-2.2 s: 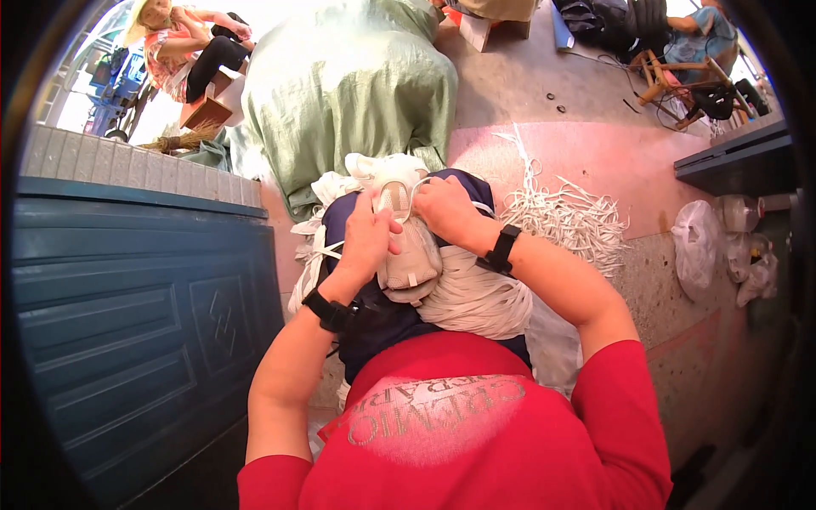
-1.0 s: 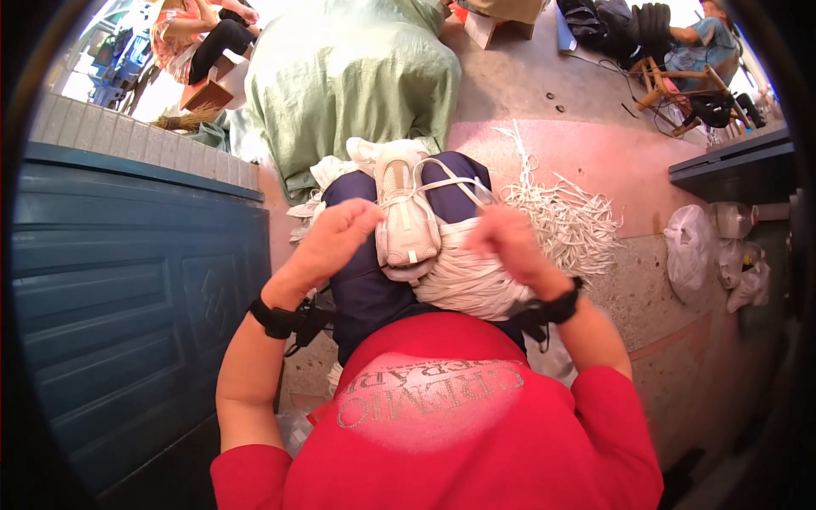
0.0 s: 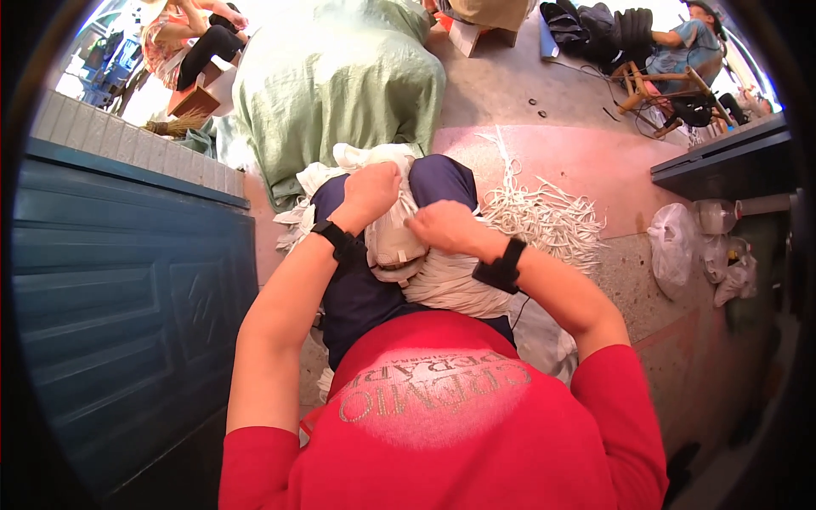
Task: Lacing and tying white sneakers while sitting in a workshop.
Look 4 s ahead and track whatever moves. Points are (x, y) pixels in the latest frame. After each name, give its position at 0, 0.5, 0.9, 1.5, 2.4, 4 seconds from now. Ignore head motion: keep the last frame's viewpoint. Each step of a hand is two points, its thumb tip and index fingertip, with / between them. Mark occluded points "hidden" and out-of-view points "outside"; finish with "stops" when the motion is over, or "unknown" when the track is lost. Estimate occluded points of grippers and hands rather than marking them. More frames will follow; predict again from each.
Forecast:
white shoelace: (403, 207) (400, 201) (373, 198) (377, 194) (378, 210) (404, 188)
left hand: (398, 177)/(392, 177) (385, 192)/(382, 202) (360, 208)/(362, 212) (368, 196)/(361, 200) (373, 222)/(369, 221) (413, 196)/(416, 201)
right hand: (410, 224)/(427, 231) (527, 173)/(521, 178) (379, 202)/(388, 194) (384, 194)/(394, 191) (389, 222)/(392, 223) (421, 187)/(402, 186)

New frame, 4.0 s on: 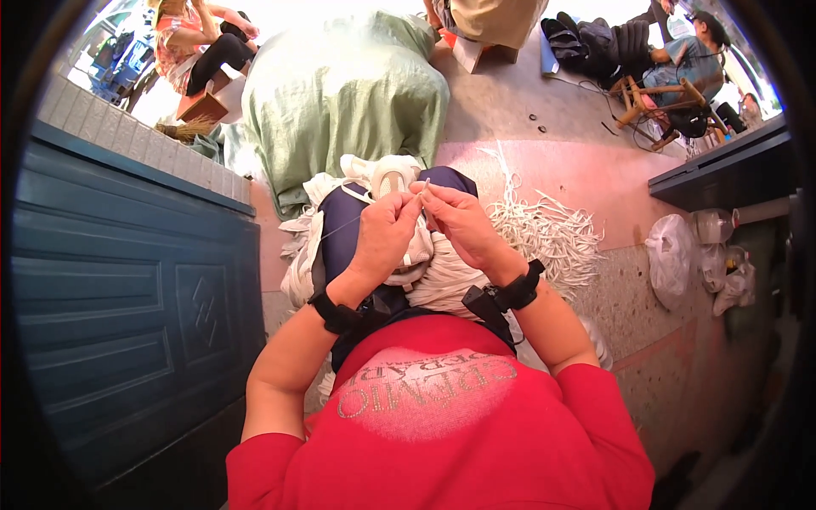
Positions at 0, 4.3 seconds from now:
white shoelace: (411, 194) (395, 206)
left hand: (419, 201)/(421, 206) (322, 188)/(327, 200)
right hand: (427, 193)/(409, 192) (429, 223)/(428, 219)

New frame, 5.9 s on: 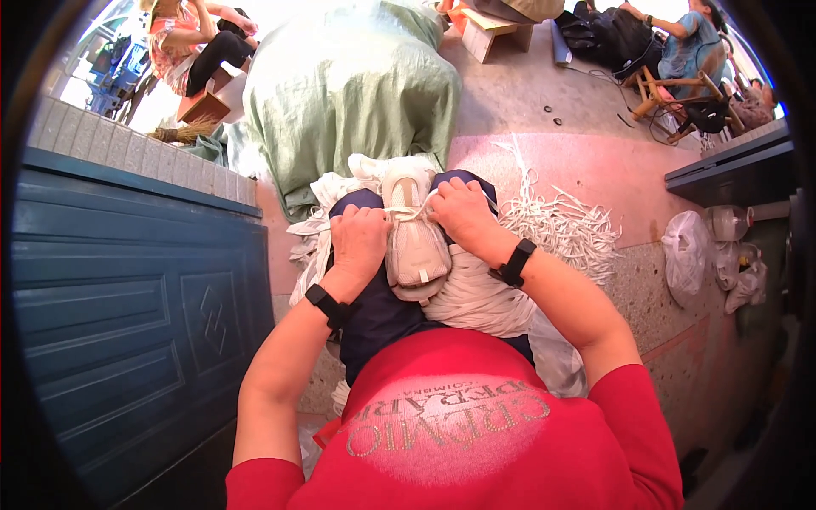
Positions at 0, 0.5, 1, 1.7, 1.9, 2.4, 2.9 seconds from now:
white shoelace: (407, 214) (410, 217) (418, 208) (466, 242) (446, 229) (427, 218) (423, 215)
left hand: (389, 228)/(383, 228) (394, 237)/(389, 233) (406, 211)/(400, 209) (428, 193)/(424, 184) (433, 202)/(429, 194) (390, 203)/(391, 199) (417, 206)/(401, 220)
right hand: (437, 216)/(439, 212) (437, 227)/(440, 223) (434, 228)/(431, 226) (611, 137)/(605, 114) unknown

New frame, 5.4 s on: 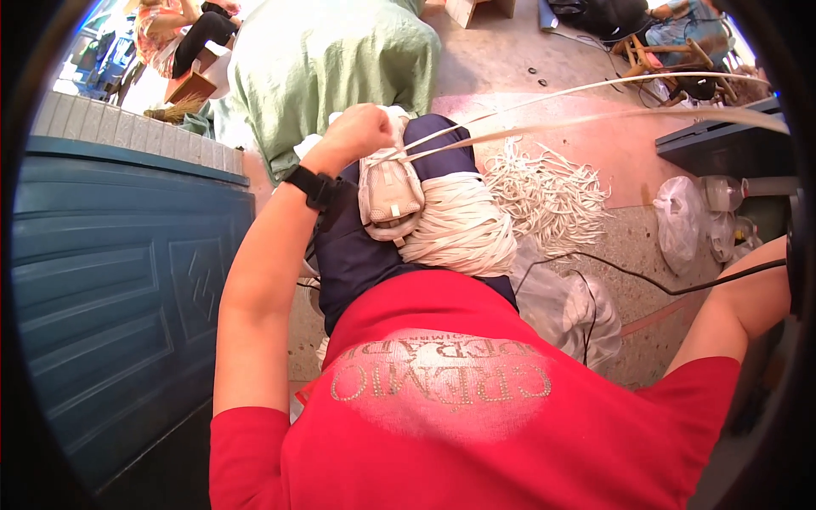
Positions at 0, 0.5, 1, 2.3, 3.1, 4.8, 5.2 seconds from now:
white shoelace: hidden (416, 152) (365, 150) (386, 158) (385, 161) (383, 159) (378, 155)
left hand: (387, 142)/(382, 138) (403, 141)/(405, 124) (67, 191)/(67, 205) (354, 175)/(356, 179) (367, 185)/(359, 187) (357, 163)/(359, 157) (355, 161)/(350, 165)

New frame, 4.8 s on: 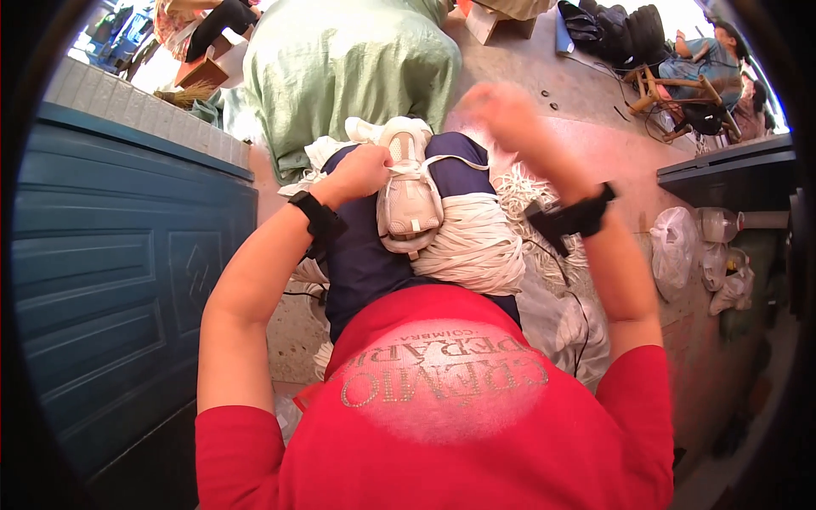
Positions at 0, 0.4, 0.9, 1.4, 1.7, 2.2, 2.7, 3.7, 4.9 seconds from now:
white shoelace: (408, 170) (405, 165) (413, 167) (422, 168) (408, 182) (413, 177) (412, 174) (410, 176) (422, 161)
left hand: (381, 170)/(384, 164) (381, 168)/(374, 172) (381, 163)/(383, 161) (173, 74)/(166, 89) (165, 118)/(158, 130) (382, 189)/(385, 195) (381, 190)/(379, 187) (392, 196)/(385, 194) (425, 150)/(421, 147)
right hand: (461, 110)/(469, 122) (399, 194)/(406, 187) unknown

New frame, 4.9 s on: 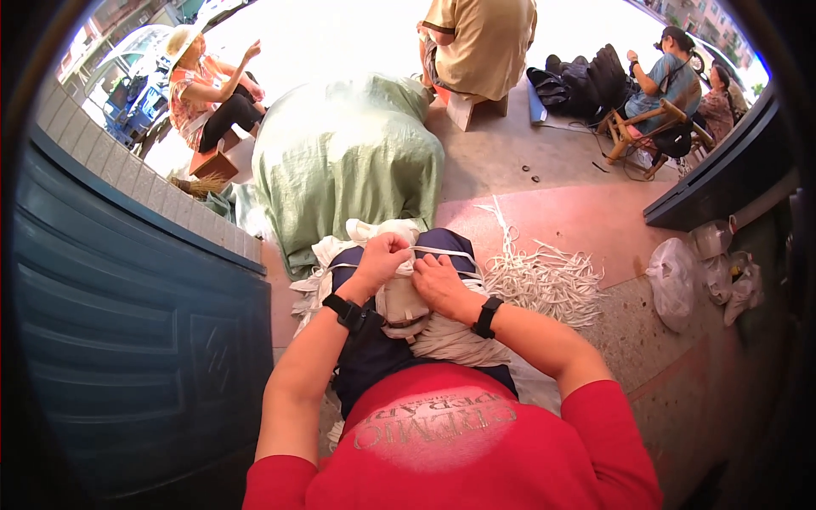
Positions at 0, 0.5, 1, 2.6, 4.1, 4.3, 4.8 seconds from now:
white shoelace: (407, 261) (398, 265) (405, 284) (425, 276) (398, 277) stops
left hand: (408, 252)/(405, 250) (408, 252)/(406, 254) (385, 279)/(387, 274) (403, 284)/(399, 288) (397, 292)/(392, 289) (393, 294)/(383, 294) (391, 289)/(389, 292)
right hand: (422, 288)/(420, 281) (408, 262)/(406, 262) (547, 143)/(535, 141) (711, 127)/(716, 141) (406, 288)/(402, 280) (409, 288)/(404, 279) (401, 283)/(400, 289)

